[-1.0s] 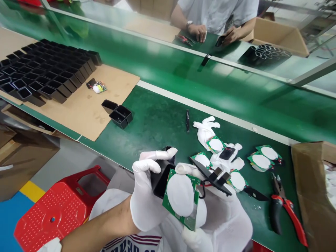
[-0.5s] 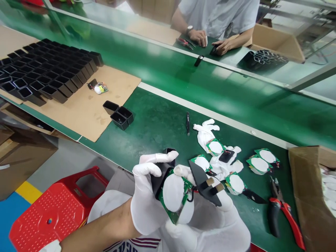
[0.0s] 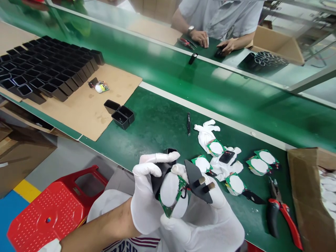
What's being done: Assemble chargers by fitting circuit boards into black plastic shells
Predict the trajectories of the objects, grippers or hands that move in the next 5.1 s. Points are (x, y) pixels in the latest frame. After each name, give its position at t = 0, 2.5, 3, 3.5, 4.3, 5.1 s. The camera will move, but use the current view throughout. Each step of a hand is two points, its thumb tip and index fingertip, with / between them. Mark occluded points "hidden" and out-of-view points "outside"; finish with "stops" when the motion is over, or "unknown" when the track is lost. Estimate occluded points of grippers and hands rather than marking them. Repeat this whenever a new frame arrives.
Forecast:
black plastic charger shell: (160, 179) (157, 175) (154, 175) stops
green circuit board with white pads and wired plug cap: (171, 191) hidden (164, 184) (163, 181) (163, 178) (166, 184)
left hand: (172, 206)/(161, 178) (166, 174)/(155, 172) (169, 184)/(156, 173) (163, 180)/(156, 172) (162, 172)/(155, 170) (158, 171)/(155, 172)

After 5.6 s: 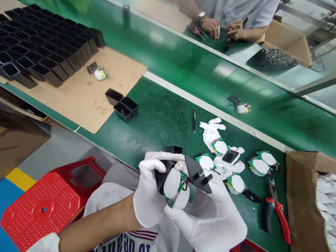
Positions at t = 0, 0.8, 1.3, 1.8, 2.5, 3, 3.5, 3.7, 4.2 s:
black plastic charger shell: (162, 176) (161, 174) (164, 181) (167, 191) (162, 187) (161, 188) (160, 190) (160, 188) (155, 184)
green circuit board with white pads and wired plug cap: (174, 184) (172, 180) (196, 195) (190, 209) (179, 197) (177, 197) (175, 196) (171, 193) (163, 186)
left hand: (175, 176)/(164, 173) (173, 176)/(164, 170) (181, 206)/(171, 165) (181, 207)/(183, 174) (184, 208)/(183, 174) (181, 208)/(181, 175) (185, 211)/(175, 176) (183, 213)/(177, 174) (175, 201)/(170, 166)
right hand: (162, 196)/(178, 178) (163, 190)/(176, 170) (183, 209)/(201, 167) (167, 231)/(190, 179) (173, 212)/(193, 180) (170, 213)/(190, 180) (164, 208)/(183, 183) (159, 201)/(170, 175) (169, 176)/(170, 170)

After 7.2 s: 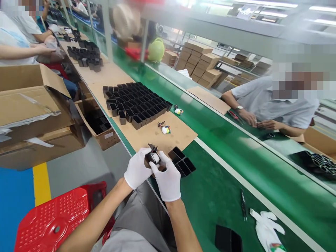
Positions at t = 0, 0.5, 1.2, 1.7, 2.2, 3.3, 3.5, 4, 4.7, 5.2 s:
black plastic charger shell: (151, 160) (166, 162) (158, 157) (149, 161) (150, 162) (152, 165) (151, 165) (151, 166) (152, 165) (152, 162)
green circuit board with white pads and wired plug cap: (155, 157) (158, 156) (162, 154) (153, 159) (156, 161) (154, 165) hidden hidden hidden hidden
left hand: (153, 162)/(151, 150) (157, 175)/(150, 150) (149, 163)/(148, 152) (152, 168)/(153, 151) (157, 167)/(150, 154) (154, 175)/(152, 157) (155, 171)/(152, 157) (155, 165)/(151, 159) (155, 162)/(152, 158) (153, 161)/(152, 157)
right hand: (154, 160)/(158, 150) (164, 165)/(163, 153) (162, 161)/(163, 154) (166, 162)/(154, 146) (156, 165)/(160, 154) (159, 163)/(157, 153) (158, 167)/(157, 159) (157, 166)/(154, 161) (157, 162)/(155, 161) (155, 165)/(152, 158)

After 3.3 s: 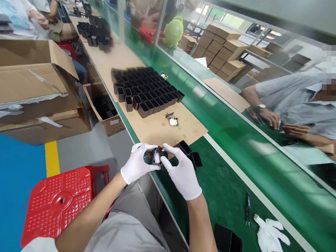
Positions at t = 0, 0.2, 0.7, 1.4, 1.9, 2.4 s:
left hand: (157, 167)/(156, 149) (158, 163)/(156, 149) (158, 157)/(156, 151) (159, 154)/(157, 150) stops
right hand: (163, 156)/(162, 146) (162, 160)/(162, 151) (161, 159)/(159, 153) (162, 155)/(160, 153) (159, 157)/(157, 150) (158, 159)/(156, 152)

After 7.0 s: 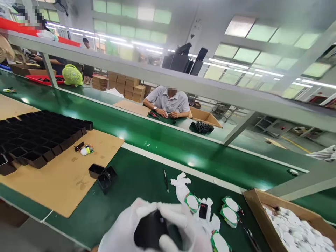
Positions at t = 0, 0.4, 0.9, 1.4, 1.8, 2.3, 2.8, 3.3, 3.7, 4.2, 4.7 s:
black plastic charger shell: (150, 231) (170, 207) (161, 203) (162, 201) (161, 200) (160, 204) (160, 204) (159, 195) (158, 189) stops
green circuit board with white pads and wired plug cap: hidden (181, 211) (171, 205) (171, 198) hidden hidden hidden (167, 192) (166, 189) stops
left hand: (157, 240)/(165, 203) (173, 226)/(177, 199) (164, 218)/(167, 193) (166, 213)/(168, 191) (165, 209)/(163, 194) (164, 218)/(163, 196) (162, 217)/(166, 193) (164, 210)/(165, 176) (167, 205)/(159, 174) (165, 200)/(157, 175) (163, 199)/(156, 174)
right hand: (161, 221)/(159, 210) (184, 191)/(181, 194) (173, 181)/(171, 188) (171, 179)/(170, 180) (172, 191)/(168, 178) (172, 187)/(170, 186) (186, 181)/(185, 183) (169, 195)/(166, 193) (169, 196)/(169, 181) (163, 196)/(172, 181) (164, 195)/(164, 183)

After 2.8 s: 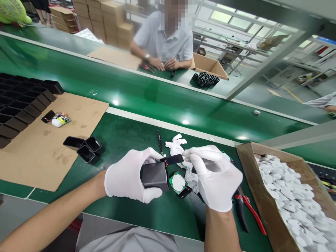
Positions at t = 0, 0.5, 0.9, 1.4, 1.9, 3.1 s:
black plastic charger shell: (155, 176) (152, 169) (151, 164) (150, 164) (148, 162) (133, 134)
left hand: (157, 189)/(162, 164) (160, 181)/(160, 148) (163, 177)/(151, 147) (160, 172)/(149, 147) (159, 170)/(147, 146) (133, 131)/(145, 128)
right hand: (187, 152)/(187, 154) (165, 168)/(161, 167) (164, 173)/(164, 156) (157, 171)/(168, 155) (159, 168)/(158, 156) (174, 152)/(165, 143)

